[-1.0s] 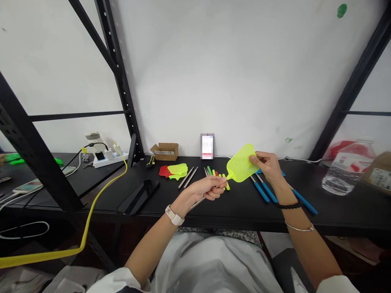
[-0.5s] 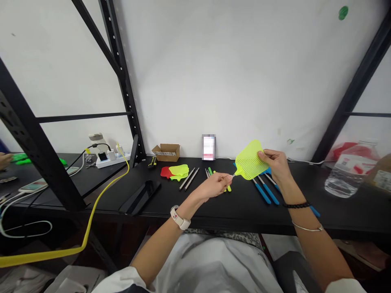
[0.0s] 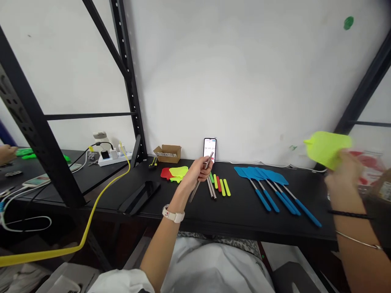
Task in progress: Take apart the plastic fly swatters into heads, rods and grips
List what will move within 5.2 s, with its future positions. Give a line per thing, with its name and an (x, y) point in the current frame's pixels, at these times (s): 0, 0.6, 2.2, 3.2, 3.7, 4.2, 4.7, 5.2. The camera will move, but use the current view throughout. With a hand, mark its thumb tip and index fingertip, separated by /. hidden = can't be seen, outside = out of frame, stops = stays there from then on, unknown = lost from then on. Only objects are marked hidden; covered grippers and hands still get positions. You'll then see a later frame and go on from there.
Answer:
yellow fly swatter head: (327, 149) (261, 162) (194, 171) stops
bare metal rod: (202, 177) (199, 167) (208, 180) (208, 180) (208, 180) hidden hidden hidden
blue fly swatter head: (253, 173) (253, 173) (253, 173) (253, 173) (253, 173) (262, 157) (245, 166) (250, 165)
blue fly swatter head: (242, 172) (242, 172) (242, 172) (242, 172) (242, 172) (241, 152) (245, 155) (237, 140)
metal rod with blue grip: (261, 196) (261, 196) (261, 196) (261, 196) (247, 206) (229, 183) (223, 193) hidden
metal rod with blue grip: (269, 196) (269, 196) (269, 196) (269, 196) (252, 204) (236, 180) (231, 191) hidden
left hand: (208, 156)/(208, 168) (203, 146)/(198, 161) (182, 111)/(196, 130) (274, 200)/(269, 197) (251, 202)/(247, 180) (231, 181)/(230, 171) (224, 179)/(221, 185) (229, 182)/(226, 192)
right hand: (340, 149)/(340, 151) (266, 159)/(265, 159) unknown

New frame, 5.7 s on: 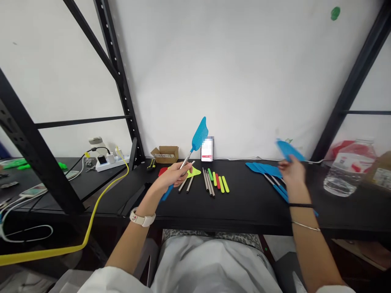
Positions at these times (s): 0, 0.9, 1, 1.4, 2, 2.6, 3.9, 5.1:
blue fly swatter head: (290, 151) (175, 183) stops
blue fly swatter head: (200, 134) (226, 167) (231, 170) (237, 170) (246, 179) (326, 144) (172, 169) (172, 169)
metal rod with blue grip: (175, 177) (199, 191) (203, 193) (215, 195) (208, 202) (153, 188) (195, 194) (193, 180)
metal rod with blue grip: (178, 177) (195, 190) (200, 191) (210, 194) (202, 196) (157, 183) (187, 198) (193, 180)
left hand: (193, 164)/(192, 174) (208, 178)/(204, 191) (212, 181)/(209, 192) (219, 184)/(210, 195) (223, 189)/(210, 198) (182, 164)/(178, 175) (204, 170)/(202, 181) (183, 157)/(191, 156)
right hand: (292, 152)/(290, 162) (232, 161)/(227, 161) (235, 162)/(229, 161) (242, 163)/(241, 169) (261, 171)/(257, 172) (323, 140)/(327, 145) (183, 159)/(178, 172) (201, 192)/(206, 198)

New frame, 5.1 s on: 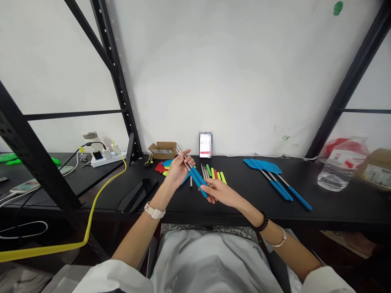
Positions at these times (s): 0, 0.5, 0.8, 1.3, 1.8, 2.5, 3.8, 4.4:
metal rod with blue grip: (193, 174) (198, 173) (198, 172) (194, 170) (193, 172) (198, 186) (205, 180) (205, 180)
metal rod with blue grip: (196, 172) (201, 173) (201, 171) (197, 169) (196, 169) (216, 170) (220, 169) (213, 176)
left hand: (183, 151)/(190, 151) (196, 160)/(202, 161) (198, 161)/(204, 163) (195, 158)/(199, 163) (196, 159)/(198, 166) (199, 172)/(196, 169) (217, 177)/(215, 185) (208, 180)/(206, 186)
right hand: (200, 187)/(205, 193) (203, 181)/(201, 184) (205, 179)/(201, 186) (204, 182)/(206, 184) (203, 186)/(207, 187) (214, 171)/(217, 175) (232, 157)/(229, 159) (229, 162)/(230, 173)

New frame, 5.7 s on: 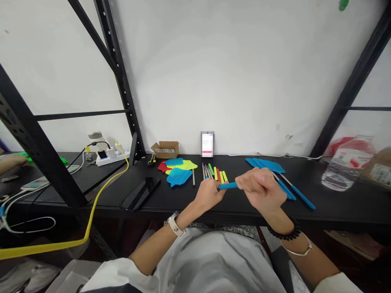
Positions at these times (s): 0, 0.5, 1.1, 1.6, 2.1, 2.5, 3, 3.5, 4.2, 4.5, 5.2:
metal rod with blue grip: (223, 186) (228, 196) (229, 193) (231, 198) (231, 202) (227, 190) (218, 186) (216, 194) (195, 178) (188, 181) (193, 177)
left hand: (227, 184)/(219, 200) (236, 196)/(219, 201) (233, 190)/(220, 201) (244, 198)/(225, 204) unknown
right hand: (254, 176)/(265, 194) (265, 214)/(278, 206) (255, 163)/(261, 186) (260, 179)/(271, 193) (254, 179)/(264, 195) (245, 165)/(257, 187) (237, 186)/(252, 201) (229, 243)/(255, 241) (203, 185)/(210, 198) (194, 191)/(202, 205) (201, 185)/(205, 198)

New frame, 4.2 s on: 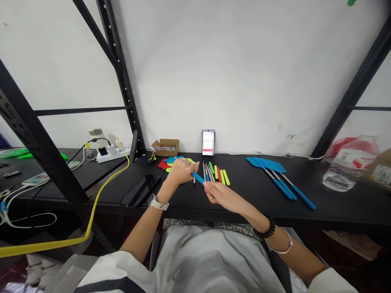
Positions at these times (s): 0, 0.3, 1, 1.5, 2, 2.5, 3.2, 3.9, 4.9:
metal rod with blue grip: (196, 176) (189, 179) (194, 175) (203, 168) (194, 167) (188, 168) (192, 172) (196, 174) (197, 174)
left hand: (198, 165)/(190, 173) (193, 166)/(184, 175) (195, 162)/(190, 168) (199, 154)/(208, 157) (190, 150)/(192, 158) (185, 151)/(185, 158) (193, 156)/(190, 161) (195, 150)/(196, 163) (199, 155)/(196, 165)
right hand: (204, 183)/(210, 197) (195, 189)/(202, 203) (201, 183)/(205, 196) (206, 180)/(202, 185) (194, 178)/(195, 186) (186, 178)/(191, 186) (194, 184)/(195, 192) (194, 185)/(197, 189) (196, 186)/(201, 193)

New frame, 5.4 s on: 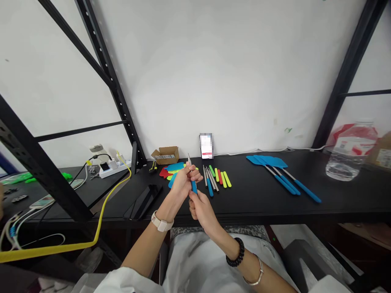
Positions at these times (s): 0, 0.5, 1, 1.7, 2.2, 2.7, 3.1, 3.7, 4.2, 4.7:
metal rod with blue grip: (193, 181) (196, 175) (191, 175) (186, 179) (185, 180) (185, 199) (191, 191) (185, 188) (179, 187) (185, 188)
left hand: (193, 162)/(191, 171) (192, 159)/(197, 159) (188, 158)/(186, 164) (185, 160)/(183, 164) (170, 155)/(173, 168) (191, 169)/(169, 182) (197, 169)/(177, 176) (189, 165)/(170, 173) (176, 159)/(159, 169) (187, 164)/(170, 172)
right hand: (187, 192)/(193, 199) (202, 184)/(206, 196) (193, 181)/(197, 194) (192, 185)/(196, 196) (186, 186)/(192, 199) (197, 208)/(204, 230) (200, 201)/(206, 217) (195, 199)/(196, 216) (194, 205)/(202, 222) (201, 212)/(209, 230)

